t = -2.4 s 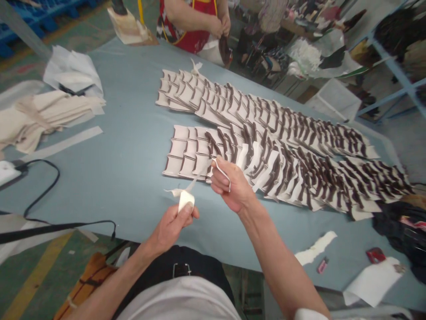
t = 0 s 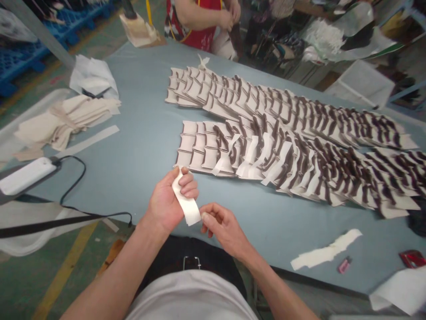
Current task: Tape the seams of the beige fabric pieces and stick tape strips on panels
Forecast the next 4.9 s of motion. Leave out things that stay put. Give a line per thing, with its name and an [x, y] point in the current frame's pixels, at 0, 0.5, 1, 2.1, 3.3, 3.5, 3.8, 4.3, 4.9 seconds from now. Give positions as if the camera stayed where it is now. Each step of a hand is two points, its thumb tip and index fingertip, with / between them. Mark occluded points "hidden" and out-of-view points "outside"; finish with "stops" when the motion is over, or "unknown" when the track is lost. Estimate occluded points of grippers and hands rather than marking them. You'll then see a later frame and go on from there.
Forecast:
folded wad of white tape: [186, 198] [187, 190] [183, 183] [186, 181] [158, 188] [153, 187] [156, 191] [158, 191] [182, 201]
white tape strip: hidden hidden [208, 199] [216, 187] [228, 115] [221, 130] [212, 146] [200, 156] [200, 156]
left hand: [179, 170]/[183, 173] [181, 163]/[188, 169] [196, 169]/[200, 180] [199, 182]/[202, 195] [164, 184]/[172, 197] [159, 181]/[166, 194] [161, 182]/[169, 193] [163, 181]/[169, 191] [175, 171]/[180, 174]
right hand: [200, 214]/[198, 219] [204, 214]/[209, 228] [225, 207]/[230, 217] [209, 177]/[220, 197] [228, 107]/[232, 112] [221, 128]/[219, 133] [213, 147]/[211, 151] [202, 181]/[199, 184] [199, 206]/[198, 212]

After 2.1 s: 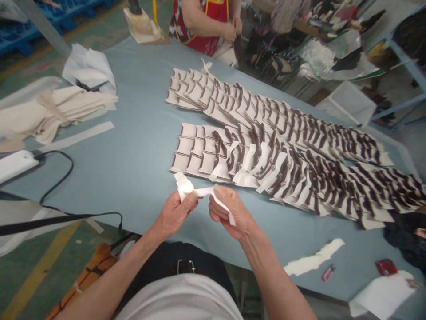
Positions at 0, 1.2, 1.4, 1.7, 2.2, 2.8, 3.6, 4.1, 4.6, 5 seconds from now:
folded wad of white tape: [184, 188] [154, 193] [148, 191] [152, 196] [154, 197] [180, 209] [163, 201] [98, 186] [96, 194] [130, 185]
white tape strip: [214, 196] [229, 123] [221, 137] [210, 151] [197, 160] stops
white tape strip: hidden hidden hidden hidden hidden hidden hidden hidden [133, 208] [145, 195]
left hand: [199, 191]/[200, 202] [161, 190]/[167, 203] [156, 186]/[162, 199] [158, 187]/[164, 198] [160, 187]/[165, 197] [174, 176]/[180, 181] [161, 160]/[162, 173] [96, 173]/[125, 180] [105, 174]/[127, 184] [138, 170]/[154, 179]
right hand: [212, 188]/[219, 207] [231, 115]/[234, 121] [221, 135]/[218, 139] [211, 153]/[209, 156] [198, 186]/[195, 189] [197, 215]/[195, 221] [170, 223]/[176, 238] [130, 223]/[150, 237] [145, 218]/[152, 235] [169, 195]/[176, 182]

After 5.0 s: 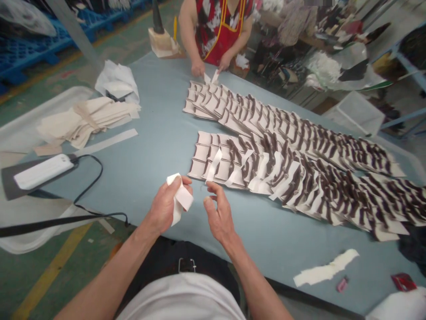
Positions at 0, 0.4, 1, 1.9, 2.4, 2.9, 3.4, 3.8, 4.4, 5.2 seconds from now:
folded wad of white tape: [174, 188] [179, 183] [191, 198] [168, 193] [168, 198] [164, 199] [168, 199] [176, 202] [180, 203] [170, 184]
white tape strip: [186, 197] [196, 198] [210, 162] [253, 119] [245, 138] [238, 154] [233, 160] stops
left hand: [186, 176]/[189, 184] [193, 181]/[192, 187] [196, 208]/[195, 224] [179, 197]/[179, 215] [177, 191]/[179, 205] [174, 192]/[175, 204] [176, 188]/[177, 200] [174, 172]/[176, 178] [172, 169]/[177, 176] [181, 171]/[185, 182]
right hand: [203, 199]/[205, 187] [186, 198]/[190, 207] [221, 147]/[221, 158] [253, 113]/[249, 118] unknown

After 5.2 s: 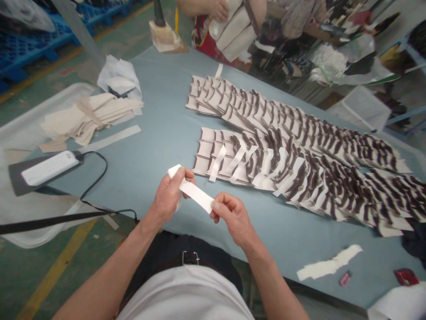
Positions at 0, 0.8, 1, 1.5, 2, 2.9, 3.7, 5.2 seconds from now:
folded wad of white tape: [176, 179] [180, 176] [183, 178] [195, 191] [193, 206] [154, 192] [154, 190] [173, 174]
white tape strip: [198, 196] [196, 192] [198, 199] [213, 156] [234, 112] hidden [208, 150] [208, 150]
left hand: [187, 166]/[191, 177] [195, 176]/[195, 183] [198, 177]/[197, 187] [201, 197]/[200, 214] [195, 210]/[191, 232] [160, 184]/[164, 199] [163, 178]/[166, 191] [183, 155]/[188, 170]
right hand: [209, 203]/[214, 214] [187, 192]/[195, 199] [189, 193]/[199, 208] [218, 136]/[222, 150] [229, 104]/[238, 109] unknown

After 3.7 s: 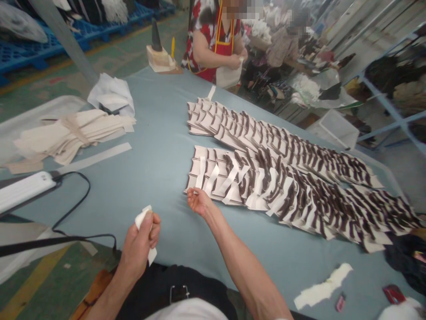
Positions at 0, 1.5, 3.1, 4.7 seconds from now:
folded wad of white tape: [144, 223] [166, 211] [166, 203] hidden
white tape strip: hidden hidden [184, 235] [385, 212]
left hand: [154, 210]/[157, 223] [178, 193]/[182, 205] [182, 202]/[183, 211] unknown
right hand: [191, 184]/[188, 186] [183, 240]/[192, 252] [179, 220]/[186, 236] [358, 194]/[356, 206]

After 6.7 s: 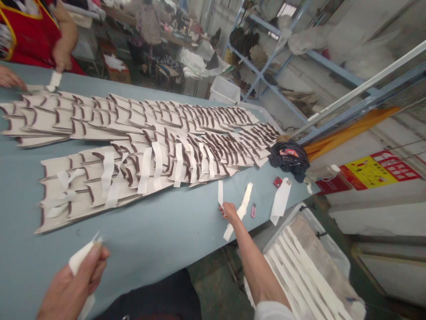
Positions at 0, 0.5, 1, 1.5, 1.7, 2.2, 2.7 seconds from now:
folded wad of white tape: hidden [82, 258] [70, 289] outside outside outside outside
white tape strip: [220, 195] [215, 199] [205, 207] stops
white tape strip: hidden hidden hidden hidden hidden [11, 304] [47, 276]

